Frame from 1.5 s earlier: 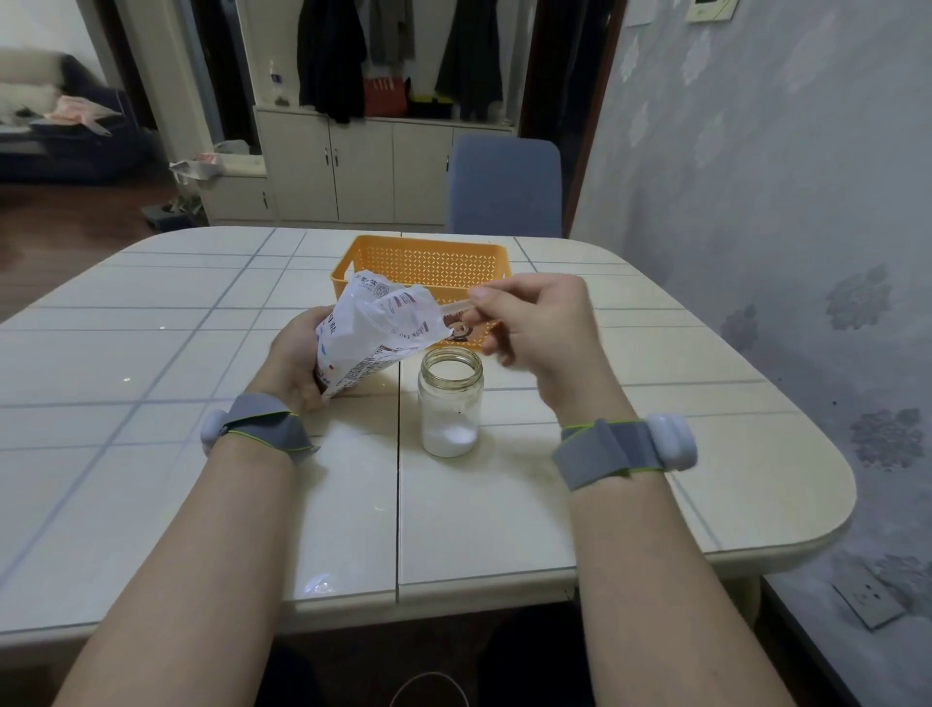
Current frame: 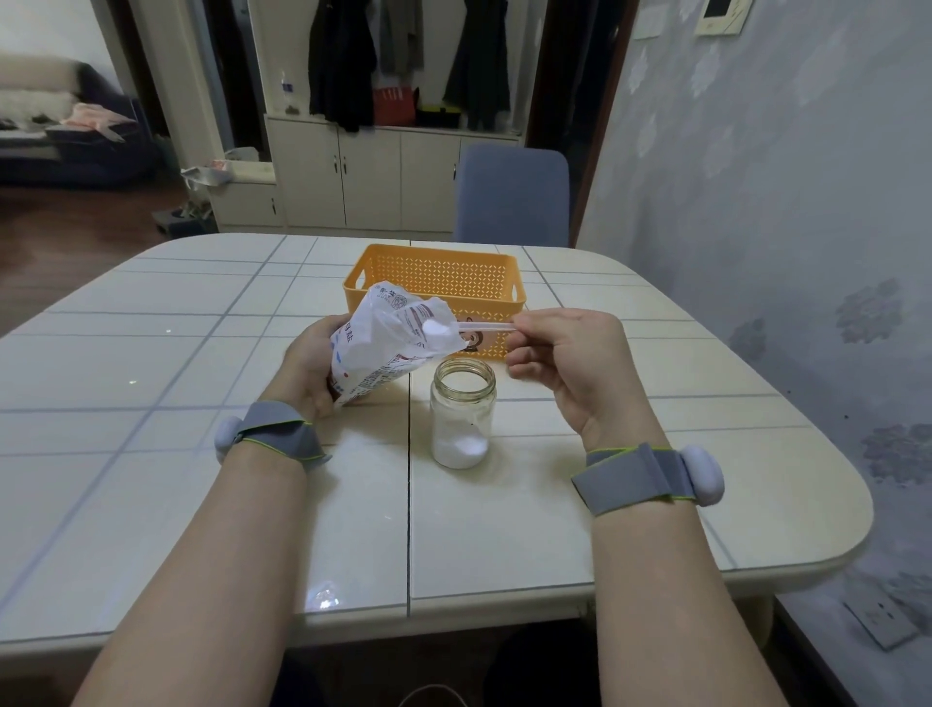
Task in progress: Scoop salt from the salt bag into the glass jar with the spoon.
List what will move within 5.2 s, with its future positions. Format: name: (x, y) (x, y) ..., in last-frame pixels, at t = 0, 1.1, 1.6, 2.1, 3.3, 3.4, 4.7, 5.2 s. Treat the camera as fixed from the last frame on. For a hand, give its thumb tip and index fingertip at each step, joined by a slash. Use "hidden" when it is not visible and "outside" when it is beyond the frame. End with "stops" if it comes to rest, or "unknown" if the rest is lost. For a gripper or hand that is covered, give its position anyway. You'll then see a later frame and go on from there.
small translucent plastic spoon: (470, 328) (497, 362) (486, 312) hidden (459, 319) (470, 320) (497, 369) (448, 309)
right hand: (517, 327)/(510, 329) (546, 354)/(538, 353) (537, 304)/(529, 311) (411, 314)/(396, 335) (501, 324)/(496, 326) (514, 322)/(509, 327) (535, 358)/(532, 356) (469, 302)/(463, 312)

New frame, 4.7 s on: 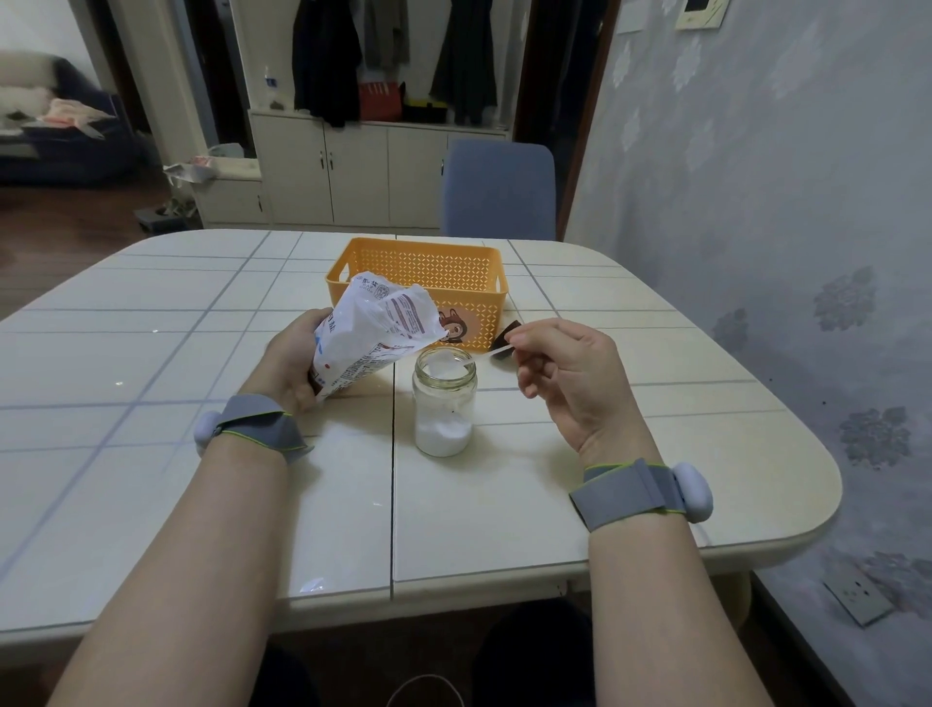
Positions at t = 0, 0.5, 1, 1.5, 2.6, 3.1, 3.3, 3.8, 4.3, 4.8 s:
small translucent plastic spoon: (476, 357) (426, 298) (431, 299) (436, 300) (476, 354) (477, 355) (473, 356) (480, 327) (466, 323) (453, 319)
left hand: (335, 325)/(352, 333) (337, 319)/(357, 323) (342, 318)/(360, 328) (344, 318)/(358, 320) (336, 322)/(352, 327) (339, 320)/(356, 326) (339, 320)/(358, 326) (341, 328)/(359, 331) (327, 293)/(362, 318) (340, 312)/(359, 326)
right hand: (513, 346)/(509, 344) (447, 291)/(442, 302) (391, 313)/(404, 344) (454, 291)/(459, 317) (520, 330)/(521, 355) (515, 331)/(510, 337) (515, 333)/(508, 333) (528, 302)/(522, 312) (377, 310)/(369, 322) (393, 326)/(383, 344)

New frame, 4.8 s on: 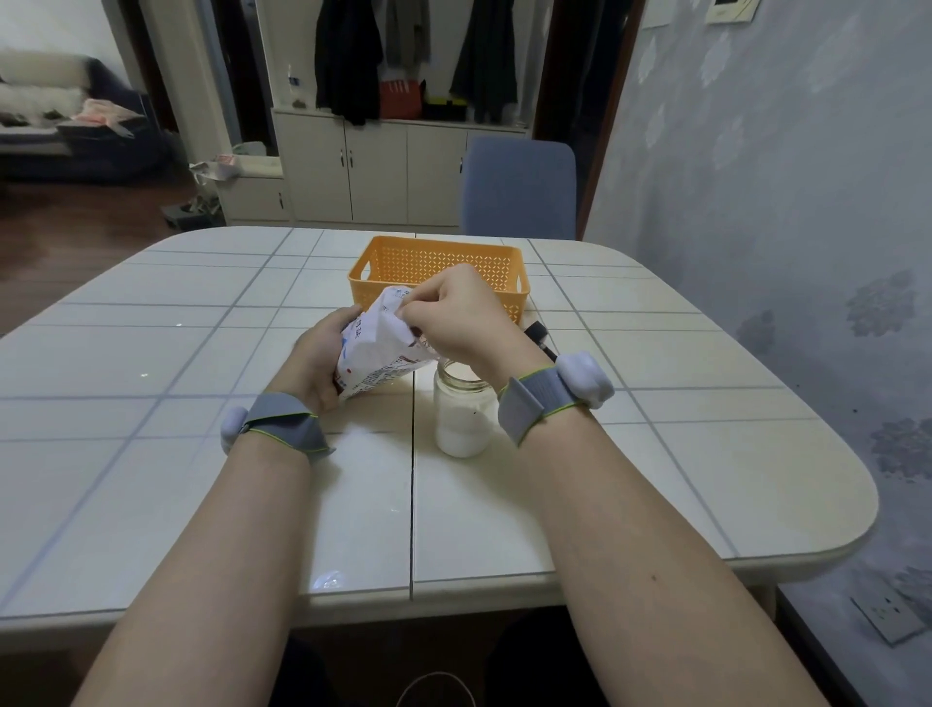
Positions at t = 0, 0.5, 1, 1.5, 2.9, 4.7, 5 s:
small translucent plastic spoon: (476, 319) (463, 315) (490, 322) (500, 358) hidden (504, 344) (501, 359)
left hand: (362, 310)/(380, 324) (366, 316)/(387, 324) (365, 318)/(390, 324) (353, 322)/(363, 327) (363, 319)/(386, 331) (353, 319)/(361, 326) (356, 320)/(384, 327)
right hand: (416, 325)/(406, 343) (491, 314)/(483, 319) (538, 315)/(537, 321) (542, 331)/(538, 338) (410, 309)/(408, 333) (556, 333)/(555, 361) (548, 341)/(549, 361)

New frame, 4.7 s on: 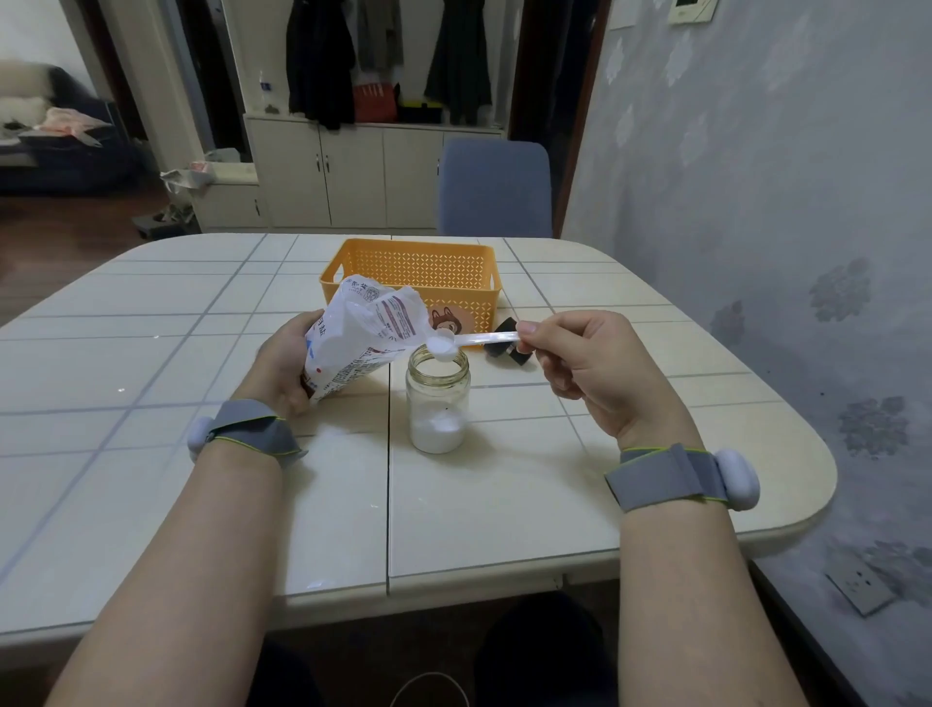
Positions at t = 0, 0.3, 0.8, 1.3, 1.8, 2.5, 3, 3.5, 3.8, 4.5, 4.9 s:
small translucent plastic spoon: (472, 340) (469, 354) (463, 353) (473, 309) hidden hidden (394, 307) (426, 314) (460, 307) (464, 350) (463, 353)
left hand: (325, 322)/(334, 328) (328, 322)/(355, 329) (330, 324)/(358, 331) (330, 322)/(357, 325) (313, 295)/(364, 308) (302, 271)/(363, 307) (334, 304)/(362, 318) (346, 310)/(365, 326) (325, 308)/(346, 318) stops
right hand: (522, 327)/(522, 354) (515, 335)/(517, 354) (511, 337)/(507, 336) (523, 295)/(517, 305) (370, 291)/(370, 301) (376, 306)/(380, 329) (423, 302)/(418, 314) (469, 315)/(468, 317) (505, 304)/(504, 311) (504, 324)/(498, 326) (502, 330)/(496, 329)

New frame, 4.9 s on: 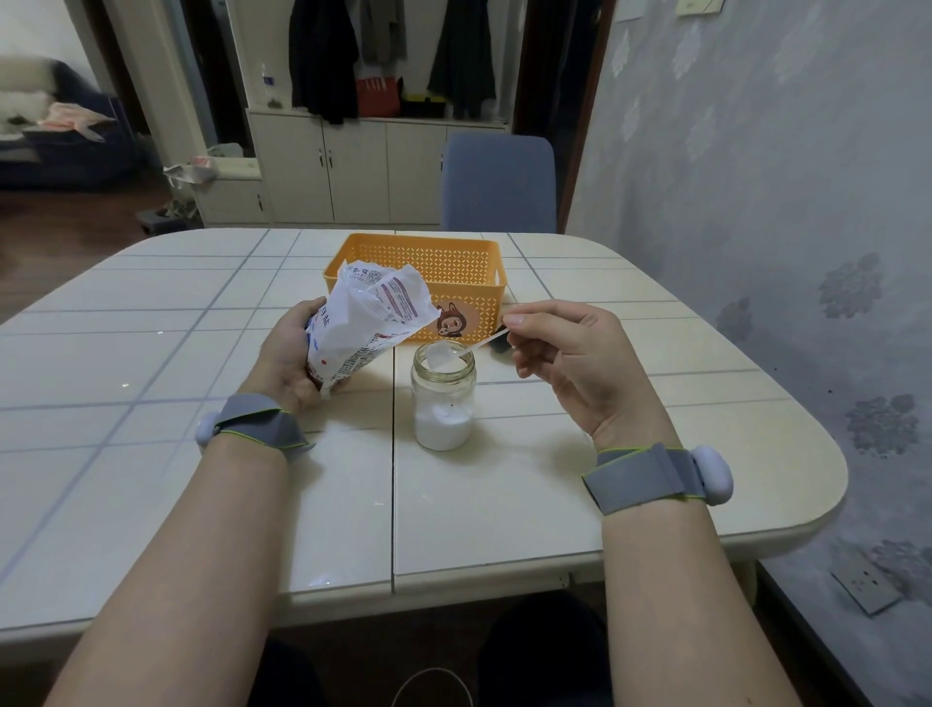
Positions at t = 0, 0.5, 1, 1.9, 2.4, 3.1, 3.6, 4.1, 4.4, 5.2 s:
small translucent plastic spoon: (469, 348) (426, 281) (432, 290) (441, 305) (451, 298) (470, 350) (467, 351) (452, 280) (379, 290) (401, 299)
left hand: (328, 307)/(345, 318) (330, 291)/(366, 307) (310, 268)/(372, 287) (344, 296)/(360, 318) (338, 300)/(349, 318) (330, 304)/(337, 320) (336, 303)/(351, 322) (329, 293)/(351, 318) (333, 289)/(371, 310) (344, 303)/(369, 319)
right hand: (509, 326)/(503, 324) (452, 266)/(447, 273) (379, 286)/(369, 302) (464, 302)/(460, 307) (497, 296)/(492, 303) (515, 328)/(510, 337) (514, 334)/(507, 335) (500, 265)/(490, 268) (408, 276)/(401, 291) (420, 295)/(416, 304)

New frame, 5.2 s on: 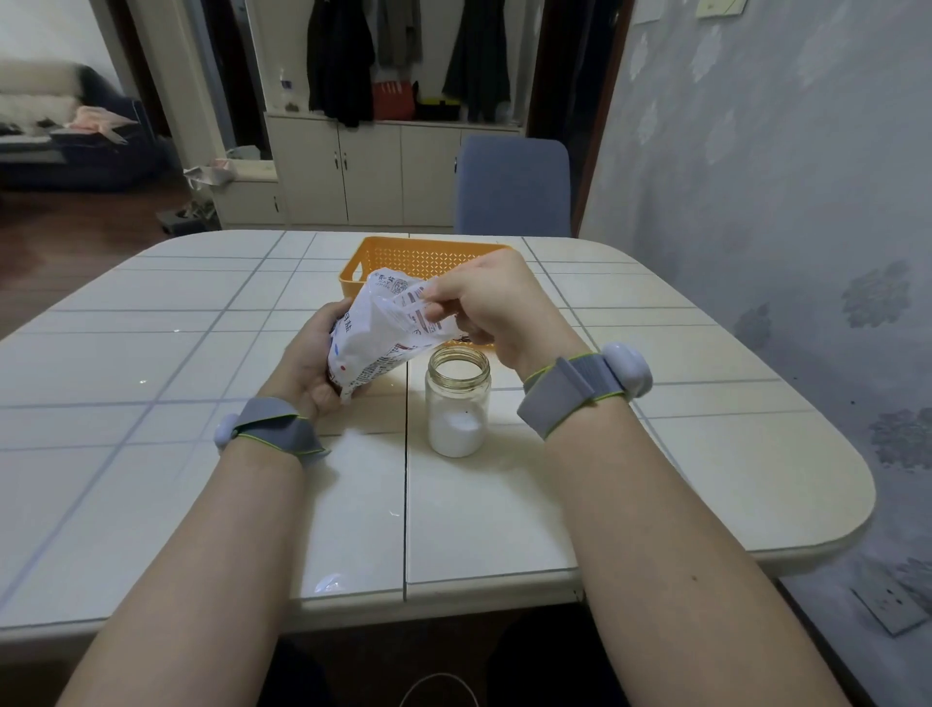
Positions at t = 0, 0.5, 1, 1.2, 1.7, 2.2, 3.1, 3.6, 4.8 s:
white printed salt bag: (380, 328) (385, 326) (374, 321) (376, 322) (377, 322) (378, 322) (378, 312) (364, 312) (379, 330)
small translucent plastic spoon: (418, 305) (459, 318) (497, 326) (492, 343) (484, 356) (491, 339) hidden hidden hidden
left hand: (360, 307)/(385, 324) (360, 309)/(377, 328) (339, 310)/(351, 322) (343, 309)/(356, 322) (348, 312)/(360, 326) (350, 311)/(363, 322) (348, 288)/(382, 304) (330, 284)/(379, 301) (351, 295)/(385, 305)
right hand: (437, 301)/(432, 310) (490, 317)/(484, 325) (545, 322)/(540, 329) (540, 330)/(535, 338) (524, 333)/(519, 335) (539, 321)/(534, 323) (425, 240)/(429, 265) (401, 253)/(410, 269) (408, 276)/(433, 313)

